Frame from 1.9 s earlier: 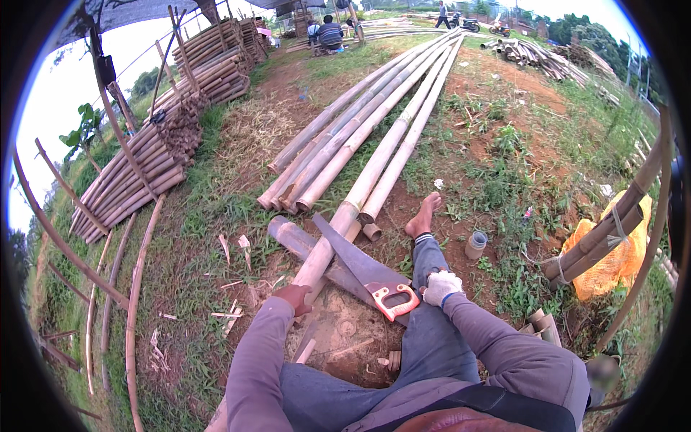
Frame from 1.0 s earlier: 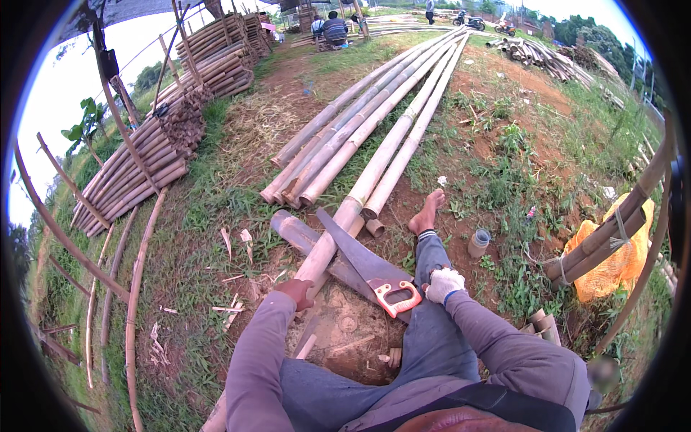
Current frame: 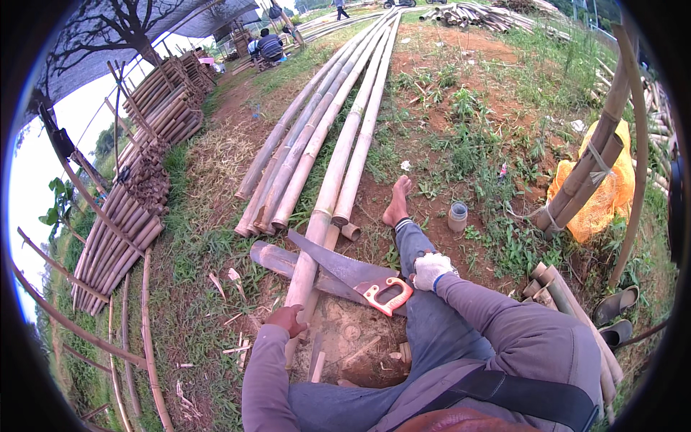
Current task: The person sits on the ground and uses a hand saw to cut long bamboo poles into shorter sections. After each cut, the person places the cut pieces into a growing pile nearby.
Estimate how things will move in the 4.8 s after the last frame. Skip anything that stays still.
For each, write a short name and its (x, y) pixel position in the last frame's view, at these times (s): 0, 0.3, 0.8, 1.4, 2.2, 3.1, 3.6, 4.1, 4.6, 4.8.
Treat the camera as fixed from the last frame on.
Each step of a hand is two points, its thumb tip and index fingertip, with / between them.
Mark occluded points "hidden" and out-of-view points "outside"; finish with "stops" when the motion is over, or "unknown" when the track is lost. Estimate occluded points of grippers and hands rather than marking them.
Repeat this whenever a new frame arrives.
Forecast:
long pale bamboo pole: (318, 224) (319, 223) (318, 224) (318, 224) (314, 230) (310, 251) (314, 241) (317, 232) stops
left hand: (307, 326)/(300, 307) (308, 327)/(300, 307) (308, 326)/(301, 307) (310, 325)/(303, 305) (311, 324)/(304, 305) (273, 328)/(252, 315) (298, 358)/(269, 346) (298, 358)/(273, 350) (301, 361)/(274, 349) (302, 363)/(276, 352)
right hand: (414, 280)/(420, 266) (414, 278)/(422, 265) (414, 278)/(422, 264) (416, 278)/(423, 263) (415, 276)/(423, 262) (408, 306)/(400, 288) (403, 311)/(396, 297) stops

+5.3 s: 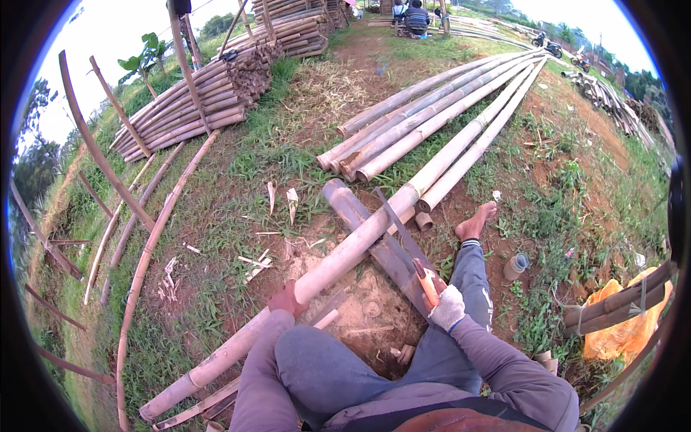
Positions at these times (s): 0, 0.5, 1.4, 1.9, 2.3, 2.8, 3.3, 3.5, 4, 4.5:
hand saw with orange handle: (412, 251) (367, 281) (356, 290) (370, 311) (350, 282) (338, 270) (333, 268) (371, 309) (333, 269) (365, 307)
long pale bamboo pole: (397, 204) (385, 215) (381, 218) (377, 223) (383, 218) (380, 220) stops
right hand: (423, 298)/(431, 281) (393, 315)/(398, 293) (383, 320)/(385, 301) (401, 341)/(401, 324) (377, 310)/(378, 296) (359, 294)/(360, 282) (351, 290)/(353, 277) (407, 340)/(408, 322) (348, 298)/(352, 277) (406, 346)/(405, 324)

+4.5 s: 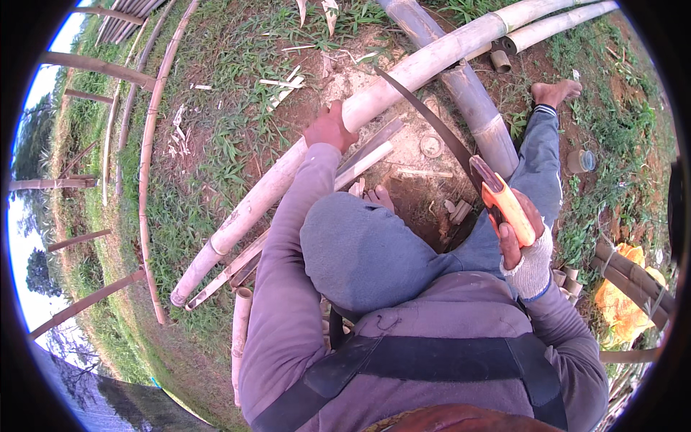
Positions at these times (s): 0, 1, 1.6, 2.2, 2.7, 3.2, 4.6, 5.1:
hand saw with orange handle: (458, 151) (442, 129) (454, 153) (458, 157) (444, 139) (405, 92) stops
long pale bamboo pole: (462, 41) (463, 39) (469, 36) (467, 36) (470, 37) stops
right hand: (500, 224)/(502, 190) (481, 187)/(485, 160) (492, 215)/(496, 189) (493, 218)/(496, 190) (479, 199)/(487, 172) (436, 137)/(442, 112) unknown

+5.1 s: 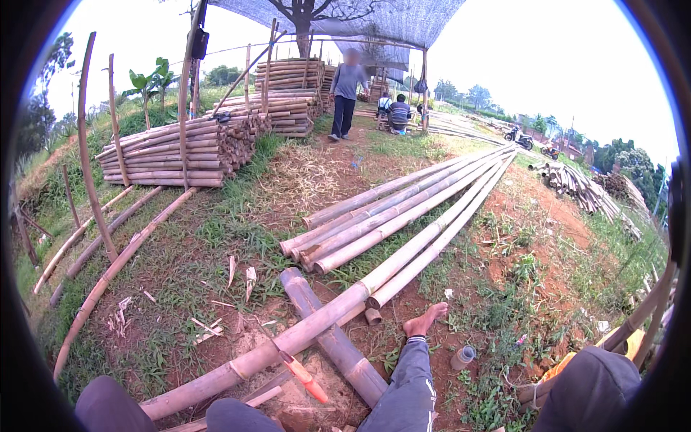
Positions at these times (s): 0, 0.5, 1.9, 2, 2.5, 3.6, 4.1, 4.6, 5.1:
right hand: (400, 336)/(412, 325) (535, 371)/(564, 294) (317, 130)/(315, 140) (306, 126)/(308, 135) (278, 167)/(293, 172) (403, 373)/(424, 357) (400, 369)/(428, 353) stops

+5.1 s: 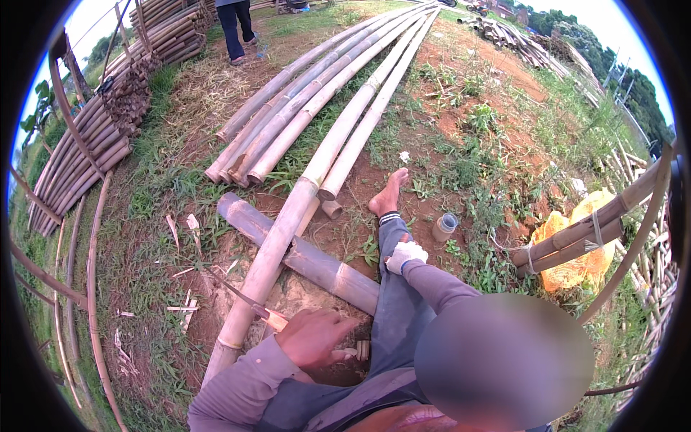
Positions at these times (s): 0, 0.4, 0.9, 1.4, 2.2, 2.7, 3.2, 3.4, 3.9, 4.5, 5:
hand saw with orange handle: (255, 306) (255, 306) (255, 306) (247, 304) (267, 313) (251, 298) (242, 290) (297, 322) (269, 313) (294, 322) (271, 310)
left hand: (344, 355)/(356, 321) (341, 354)/(350, 319) (221, 322)/(197, 296) (244, 356)/(218, 336) (241, 354)/(218, 333) (244, 355)/(222, 333) (244, 353)/(220, 333) (245, 359)/(221, 338) (242, 357)/(218, 335) stops
right hand: (388, 259)/(410, 234) (387, 257)/(407, 232) (367, 283)/(365, 261) (273, 314)/(277, 303) (303, 323)/(310, 313) (286, 310)/(291, 302) (270, 298)/(277, 293) (347, 338)/(352, 330) (307, 325)/(312, 316) (342, 334)/(347, 329) (309, 325)/(315, 317)

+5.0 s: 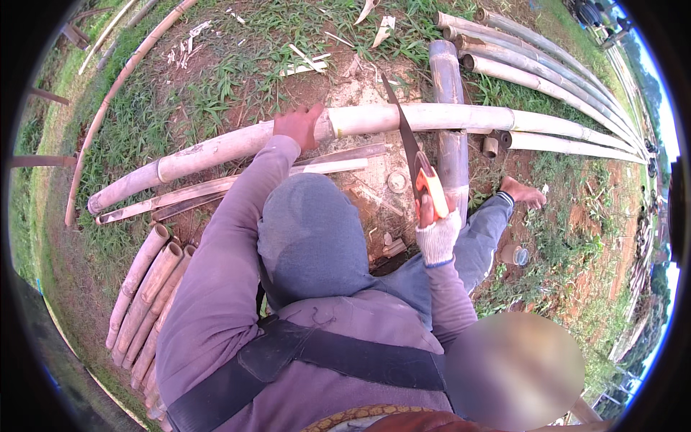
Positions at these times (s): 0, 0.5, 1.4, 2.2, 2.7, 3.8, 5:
hand saw with orange handle: (411, 150) (405, 127) (411, 151) (403, 114) (398, 120) (425, 189) (413, 195)
right hand: (423, 195)/(429, 195) (416, 167)/(424, 170) (414, 195)/(420, 195) (401, 141)/(406, 152) (392, 151)/(398, 152) (447, 235)/(459, 213) (415, 229)/(427, 209)

